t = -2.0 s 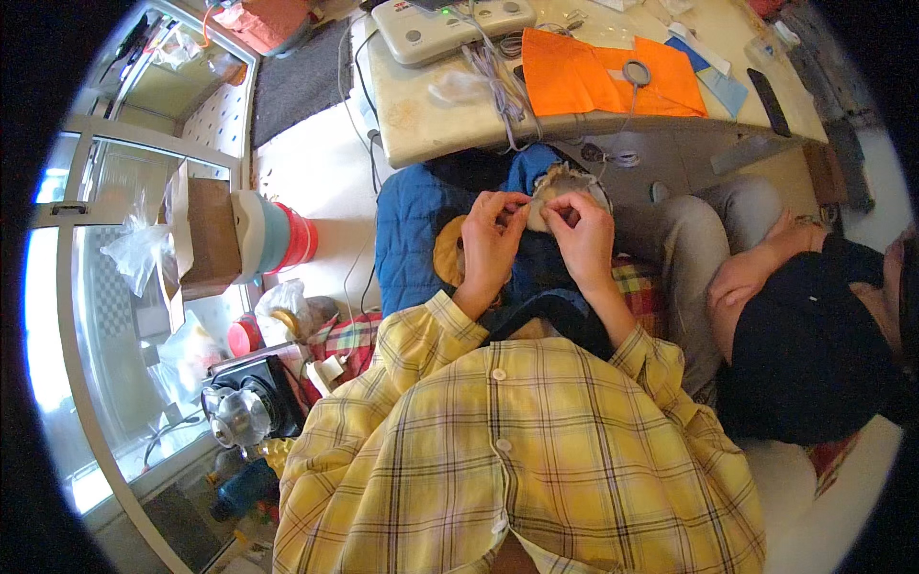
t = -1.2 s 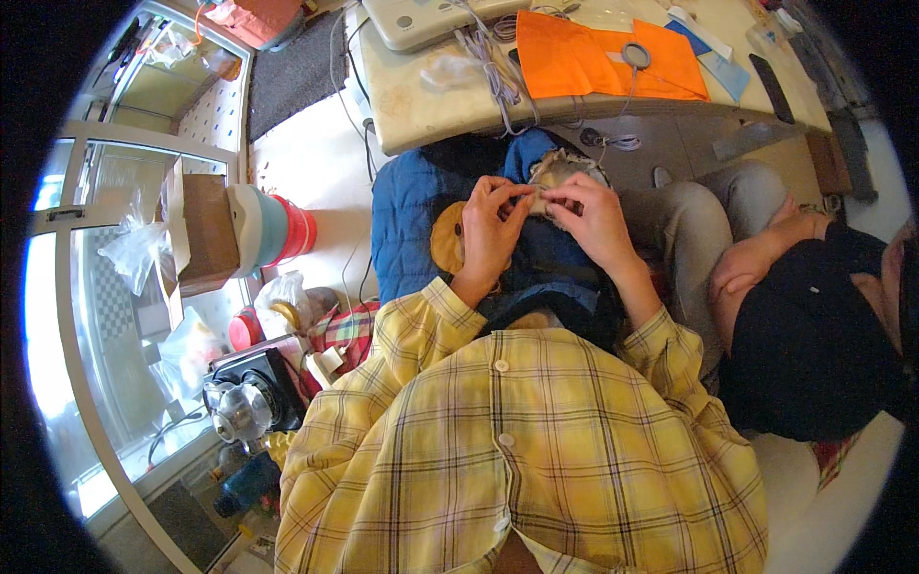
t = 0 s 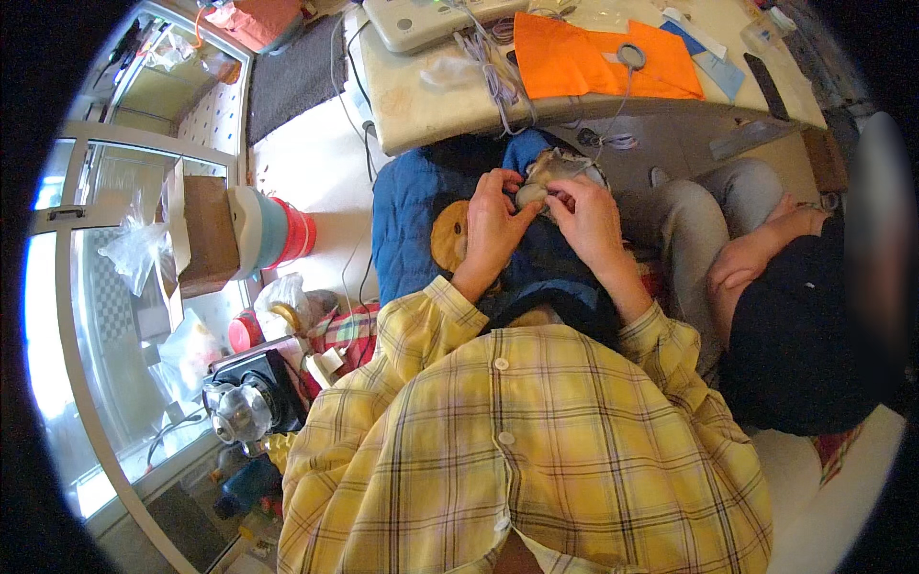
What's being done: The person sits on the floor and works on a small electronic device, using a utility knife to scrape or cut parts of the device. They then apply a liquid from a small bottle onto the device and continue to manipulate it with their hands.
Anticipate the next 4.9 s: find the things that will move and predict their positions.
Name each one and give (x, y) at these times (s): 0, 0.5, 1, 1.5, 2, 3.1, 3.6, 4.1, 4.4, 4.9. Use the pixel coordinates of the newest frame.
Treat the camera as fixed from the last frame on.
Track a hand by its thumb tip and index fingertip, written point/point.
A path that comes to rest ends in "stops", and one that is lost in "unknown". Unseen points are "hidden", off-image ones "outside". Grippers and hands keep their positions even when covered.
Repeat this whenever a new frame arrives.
round gray wired electrode disc: (530, 197) (539, 198) (547, 208) (552, 200) (561, 203) (561, 202) (561, 207) (545, 205) (506, 193) (542, 201)
left hand: (536, 203)/(522, 187) (549, 207)/(534, 193) (559, 217)/(543, 203) (546, 200)/(546, 198) (559, 208)/(557, 199) (553, 207)/(554, 198) (552, 212)/(552, 203) (541, 208)/(538, 206) (501, 196)/(502, 190) (548, 200)/(548, 194)
right hand: (552, 198)/(555, 190) (558, 202)/(566, 187) (563, 202)/(561, 196) (560, 200)/(559, 191) (567, 194)/(564, 189) (559, 199)/(561, 190) (567, 206)/(564, 197) (546, 206)/(548, 204) (520, 197)/(525, 194) (553, 212)/(557, 205)

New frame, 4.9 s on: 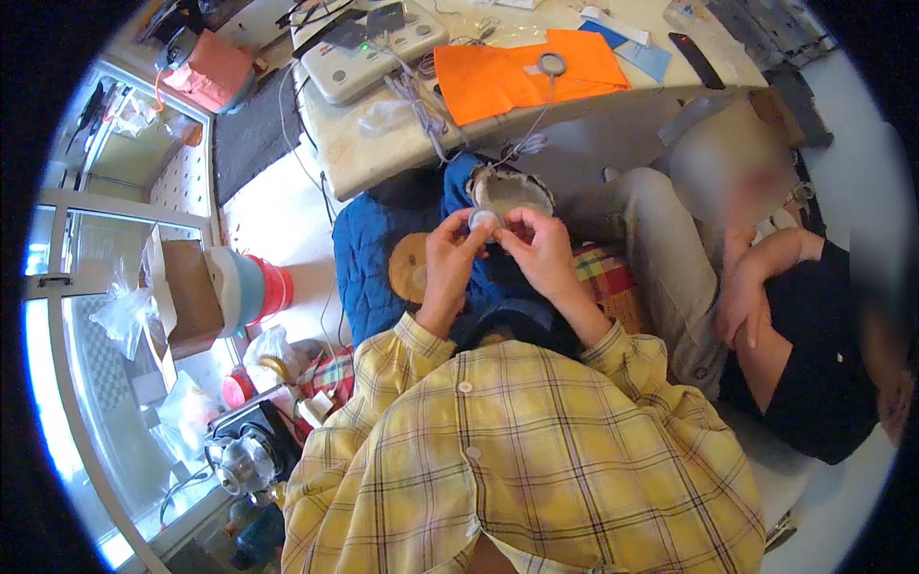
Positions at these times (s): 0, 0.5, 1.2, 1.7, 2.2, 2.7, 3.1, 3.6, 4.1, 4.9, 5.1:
round gray wired electrode disc: (484, 222) (485, 221) (457, 204) (444, 211) (446, 218) (456, 218) (460, 221) (468, 223) (471, 228) stops
flat black knife blade: hidden hidden (522, 223) (503, 240) (500, 228) (488, 225) (489, 224) (496, 232) (496, 234) (498, 238) (503, 237)
left hand: (489, 220)/(489, 214) (480, 213)/(489, 211) (458, 201)/(463, 188) (446, 209)/(452, 202) (441, 210)/(457, 192) (457, 213)/(479, 197) (462, 219)/(484, 201) (463, 227)/(490, 205) (447, 210)/(497, 205) (459, 215)/(488, 217) (463, 217)/(493, 223)
right hand: (495, 230)/(501, 223) (530, 285)/(530, 268) (527, 233)/(533, 230) (513, 254)/(519, 253) (510, 235)/(506, 233) (501, 228)/(499, 235) (499, 228)/(498, 232) (509, 234)/(510, 239) stops

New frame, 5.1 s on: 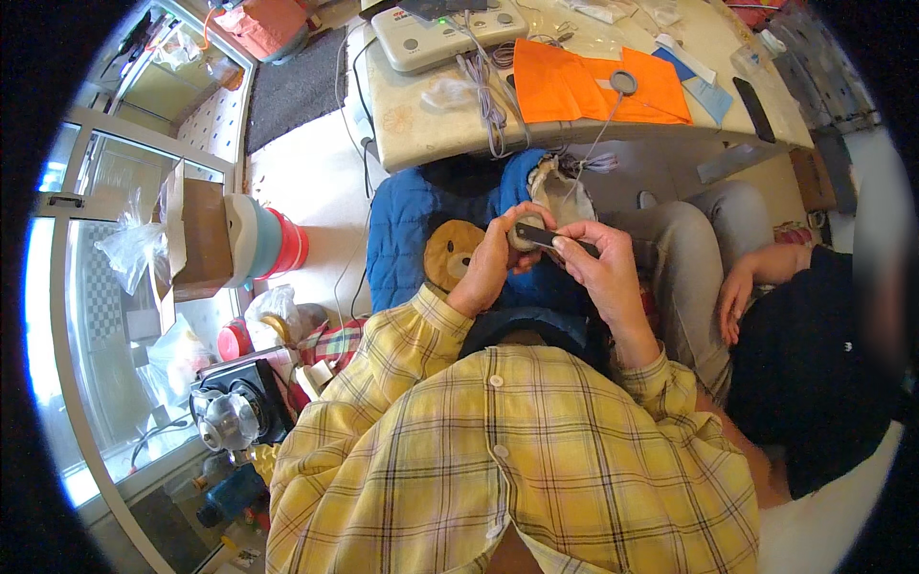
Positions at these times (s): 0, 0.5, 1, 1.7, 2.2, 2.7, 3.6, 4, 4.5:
flat black knife blade: (553, 241) (557, 243) (561, 233) (569, 212) (563, 214) stops
right hand: (555, 239)/(554, 240) (560, 242)/(560, 242) (561, 230)/(561, 231) (571, 211)/(568, 206) (560, 213)/(556, 209) (547, 223)/(556, 225) (552, 220)/(552, 223) (558, 213)/(555, 219) (548, 213)/(547, 216)

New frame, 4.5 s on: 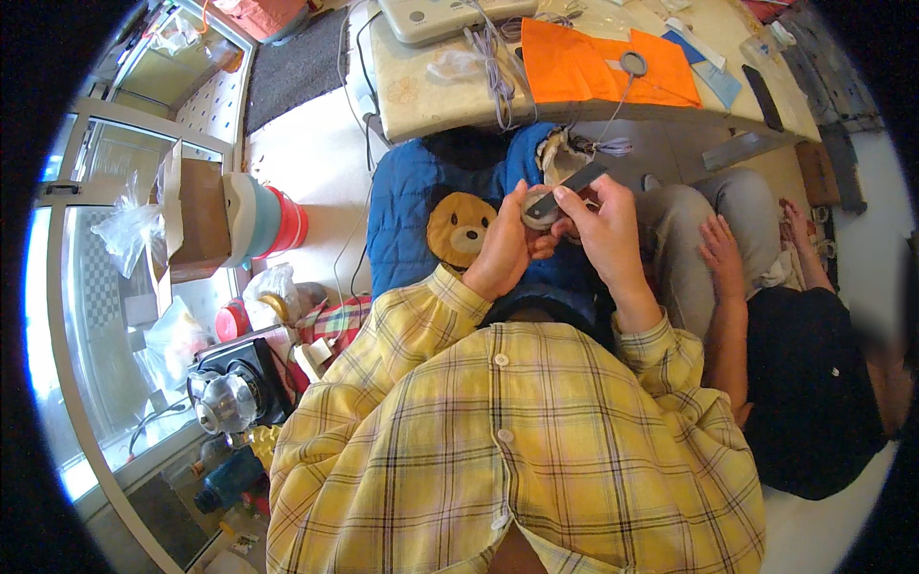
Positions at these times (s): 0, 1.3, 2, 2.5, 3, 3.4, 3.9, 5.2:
round gray wired electrode disc: (538, 208) (537, 206) (544, 209) (529, 192) (541, 205) (550, 220) (541, 214) (528, 200)
flat black knife blade: (566, 189) (568, 168) (568, 170) (622, 104) (584, 75) stops
small clear bottle: hidden hidden hidden outside outside outside outside (660, 200)
white bottle cap: hidden hidden hidden outside outside outside outside (682, 165)
left hand: (521, 179)/(557, 201) (520, 170)/(557, 209) (527, 175)/(566, 210) (524, 167)/(549, 184) (541, 187)/(555, 198) (546, 203)/(561, 208) (534, 191)/(553, 201) (514, 194)/(519, 190)
right hand: (558, 186)/(556, 189) (563, 175)/(562, 168) (562, 176)/(566, 174) (613, 102)/(615, 95) (575, 1)/(586, 3) outside outside (673, 192)/(645, 174)

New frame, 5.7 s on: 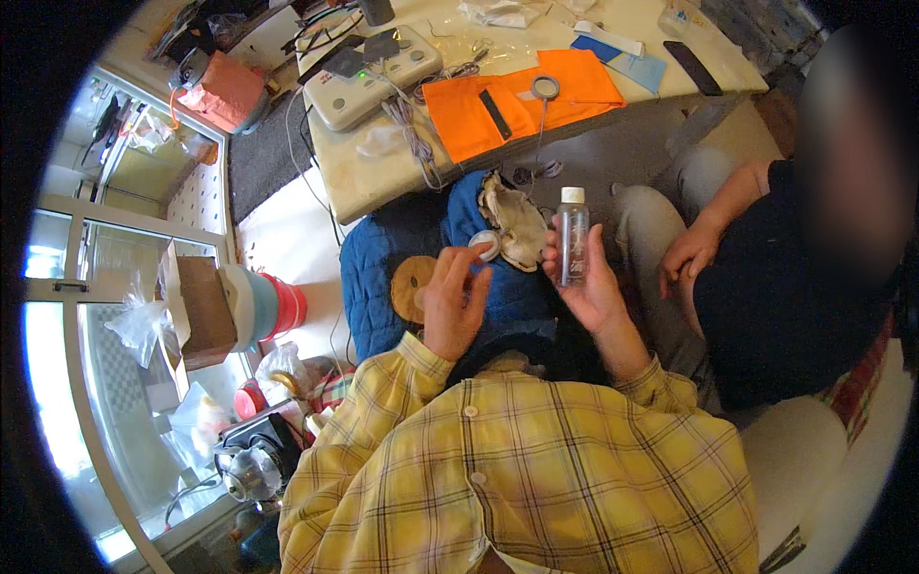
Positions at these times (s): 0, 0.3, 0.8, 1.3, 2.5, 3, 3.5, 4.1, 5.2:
round gray wired electrode disc: (485, 245) (483, 245) (483, 245) (483, 245) (483, 245) (483, 245) (485, 246) (486, 246) (508, 253)
small clear bottle: (573, 241) (523, 251) (510, 303) (492, 294) (463, 242) (440, 213) (494, 221) (547, 262) (545, 272)
white bottle cap: (573, 195) (535, 207) (528, 280) (498, 264) (448, 179) (510, 60) hidden hidden hidden
left hand: (490, 272)/(491, 244) (537, 278)/(518, 243) (536, 315)/(520, 295) (519, 305)/(504, 286) (491, 256)/(473, 249) (445, 231)/(458, 225) (495, 257)/(483, 213) (497, 265)/(475, 233) (521, 269)/(505, 238)
right hand: (592, 228)/(553, 224) (551, 241)/(537, 231) (528, 266)/(555, 269) (525, 282)/(517, 247) (482, 200)/(480, 188) (514, 62)/(521, 54) (500, 244)/(499, 214) (548, 273)/(553, 238) (558, 285)/(555, 245)

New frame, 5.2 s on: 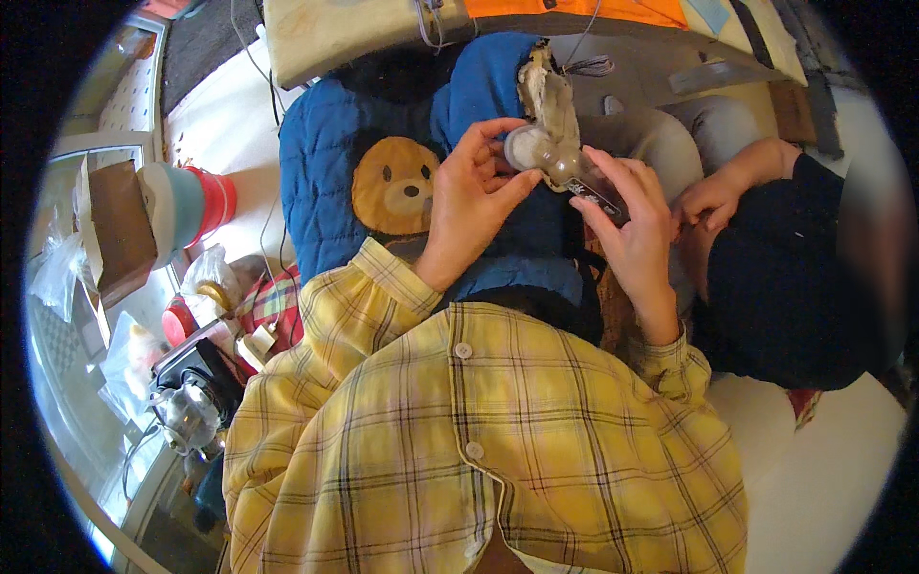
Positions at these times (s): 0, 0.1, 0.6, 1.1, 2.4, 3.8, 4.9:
small clear bottle: (589, 188) (596, 191) (597, 212) (593, 204) (598, 204) (597, 201) (596, 195)
left hand: (539, 173)/(523, 127) (542, 174)/(530, 131) (541, 169)/(537, 135) stops
right hand: (581, 203)/(592, 153) (588, 205)/(598, 157) (589, 223)/(603, 173) (589, 221)/(602, 170) (596, 218)/(606, 169) (594, 215)/(605, 166) (592, 209)/(599, 156)

